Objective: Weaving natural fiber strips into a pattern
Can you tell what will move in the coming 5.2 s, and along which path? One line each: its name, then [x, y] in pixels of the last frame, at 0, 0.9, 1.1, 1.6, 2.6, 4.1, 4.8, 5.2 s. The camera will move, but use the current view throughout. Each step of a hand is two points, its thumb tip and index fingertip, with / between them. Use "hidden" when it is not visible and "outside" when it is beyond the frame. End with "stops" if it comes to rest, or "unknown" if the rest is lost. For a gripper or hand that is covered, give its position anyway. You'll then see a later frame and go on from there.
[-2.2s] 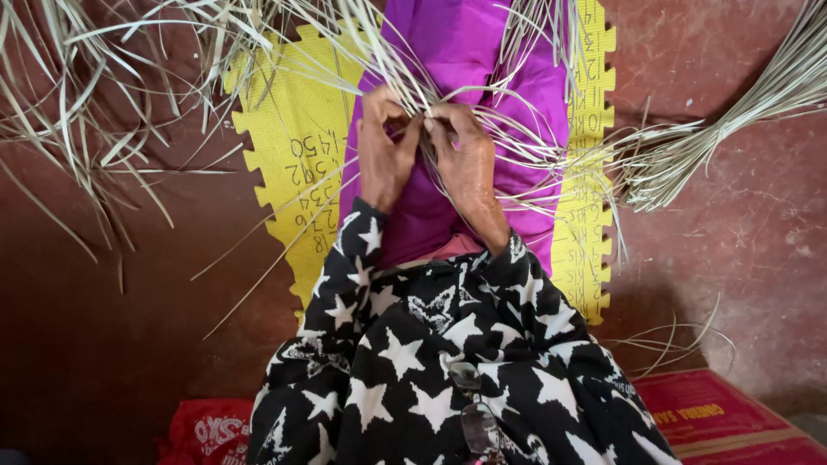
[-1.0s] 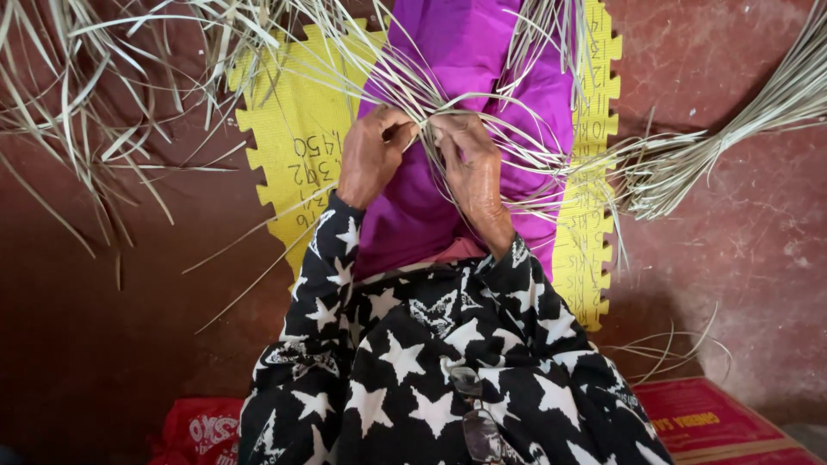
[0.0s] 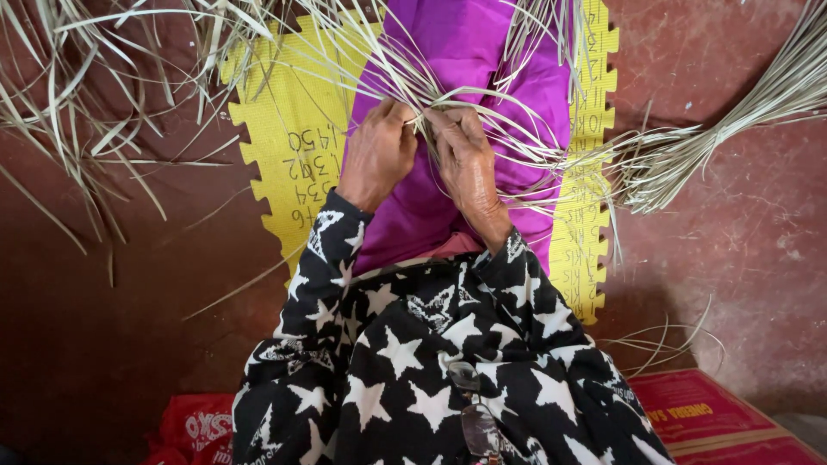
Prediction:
right hand: [436, 129]/[422, 118] [426, 159]/[438, 158] [419, 154]/[433, 156] [421, 145]/[433, 144] [425, 137]/[430, 144] [408, 113]/[401, 111] [411, 112]/[411, 114] [439, 146]/[435, 143]

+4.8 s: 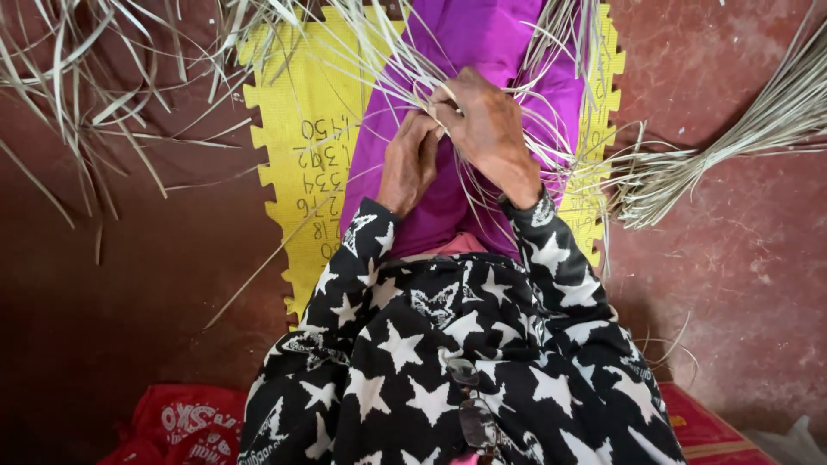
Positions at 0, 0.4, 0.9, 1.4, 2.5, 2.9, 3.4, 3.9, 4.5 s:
partly woven piece of pale fiber strips: [439, 111] [455, 115] [466, 114] [460, 115] [455, 112] [452, 109] [459, 116] stops
left hand: [440, 131]/[444, 133] [437, 129]/[435, 134] [446, 123]/[446, 123] [443, 123]/[443, 122] [457, 125]/[448, 119] [460, 123]/[445, 120] [438, 122]/[443, 129] [453, 123]/[445, 119] [452, 125]/[452, 123]
right hand: [437, 108]/[437, 110] [465, 142]/[460, 139] [467, 134]/[462, 141] [457, 130]/[450, 127] [452, 123]/[457, 134] [455, 121]/[459, 112] [466, 136]/[462, 129] [467, 135]/[466, 136] [467, 132]/[466, 136]

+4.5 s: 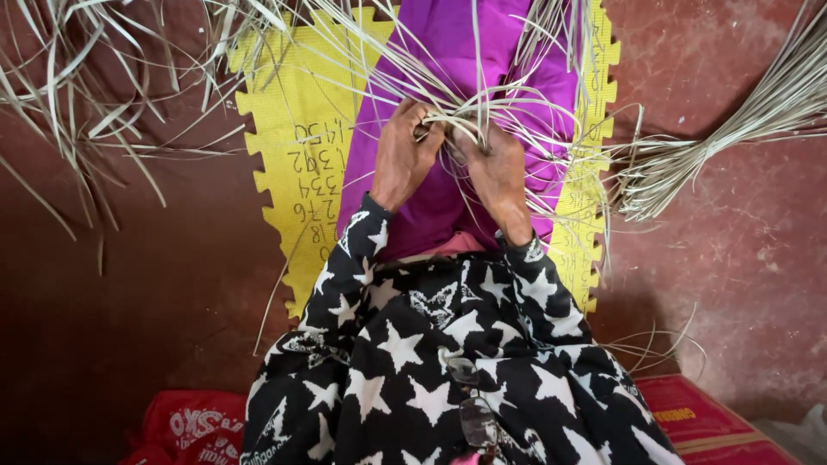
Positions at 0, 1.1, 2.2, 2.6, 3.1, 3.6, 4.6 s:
left hand: [442, 126]/[442, 124] [446, 122]/[445, 115] [446, 127]/[441, 126] [446, 123]/[441, 125] [450, 120]/[452, 105] [456, 120]/[448, 114] [444, 127]/[441, 125]
right hand: [457, 133]/[455, 137] [446, 113]/[448, 97] [449, 136]/[459, 135] [448, 129]/[458, 119] [447, 115]/[444, 99] [454, 114]/[451, 108] [471, 129]/[464, 127]

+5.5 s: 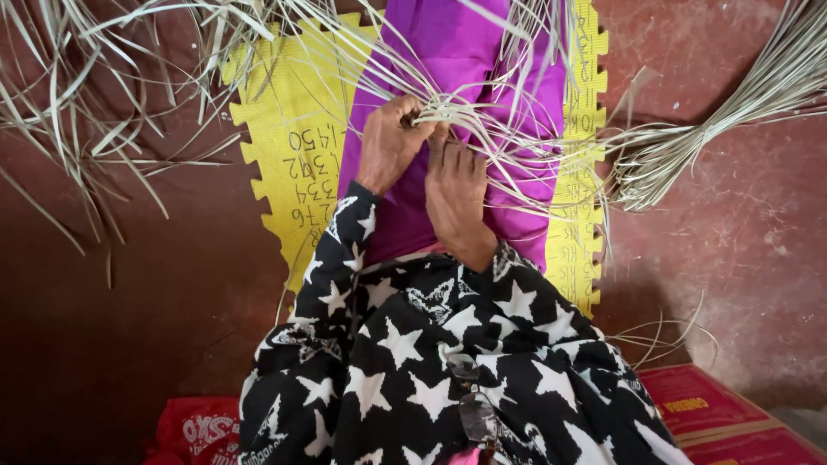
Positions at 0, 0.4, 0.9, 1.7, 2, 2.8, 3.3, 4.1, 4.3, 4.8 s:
left hand: [435, 128]/[424, 122] [408, 48]/[406, 62] [416, 104]/[411, 97] [448, 116]/[441, 115] [449, 112]/[441, 95] [446, 122]/[442, 90] [438, 89]/[412, 72] [431, 122]/[424, 116] [430, 123]/[432, 119] [434, 129]/[430, 125]
right hand: [445, 154]/[444, 124] [451, 160]/[442, 127] [447, 170]/[441, 124] [458, 168]/[450, 127] [454, 169]/[448, 126] [464, 125]/[453, 89] [451, 114]/[440, 108] [449, 112]/[437, 98] [452, 112]/[440, 96] [480, 102]/[467, 98]

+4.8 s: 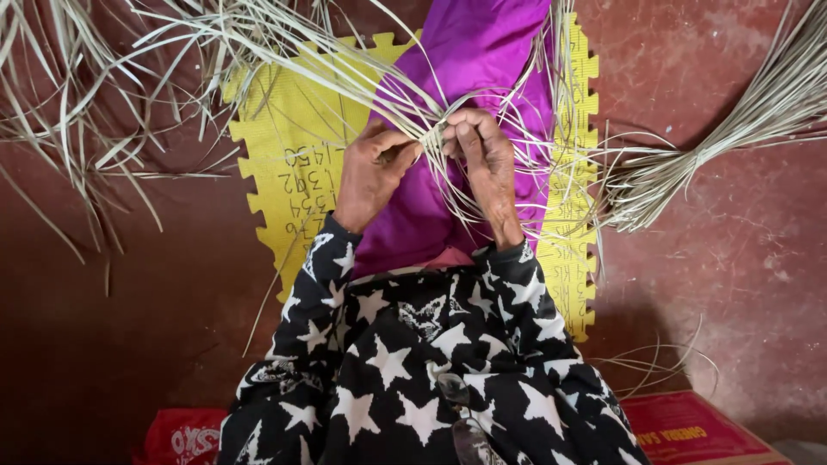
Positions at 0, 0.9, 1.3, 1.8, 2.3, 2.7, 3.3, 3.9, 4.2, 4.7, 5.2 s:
right hand: [463, 124]/[450, 120] [434, 170]/[429, 164] [435, 160]/[428, 160] [424, 172]/[435, 165] [419, 165]/[419, 163] [413, 149]/[411, 157] [418, 142]/[413, 130] [441, 175]/[438, 177] [433, 174]/[431, 172] [438, 175]/[430, 166] [431, 164]/[438, 164]

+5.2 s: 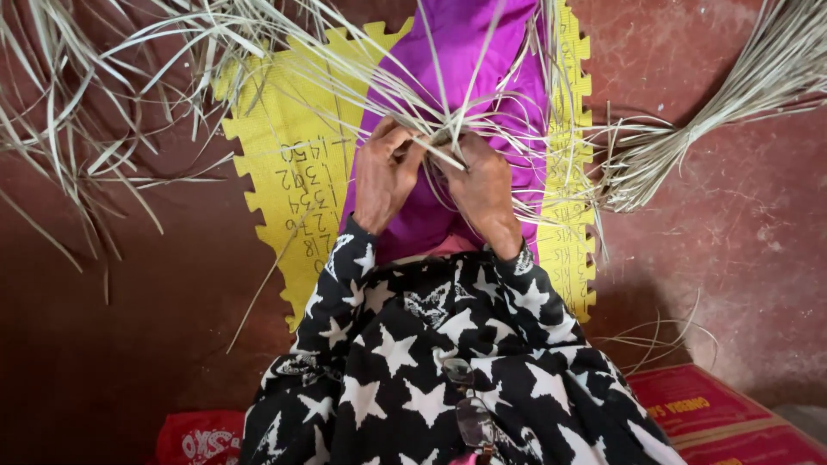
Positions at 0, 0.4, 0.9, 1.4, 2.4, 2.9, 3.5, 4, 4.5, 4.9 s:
partly woven piece of pale fiber strips: [441, 133] [438, 131] [427, 126] [420, 129] [439, 131] [439, 132] [437, 133] [429, 130] [420, 120] [420, 122]
right hand: [431, 153]/[438, 153] [426, 152]/[425, 141] [426, 128]/[420, 124] [417, 136]/[423, 133] [457, 144]/[448, 142] [435, 168]/[433, 152] [425, 161]/[433, 174] [424, 150]/[420, 146] [426, 115]/[444, 86] [425, 122]/[437, 120]

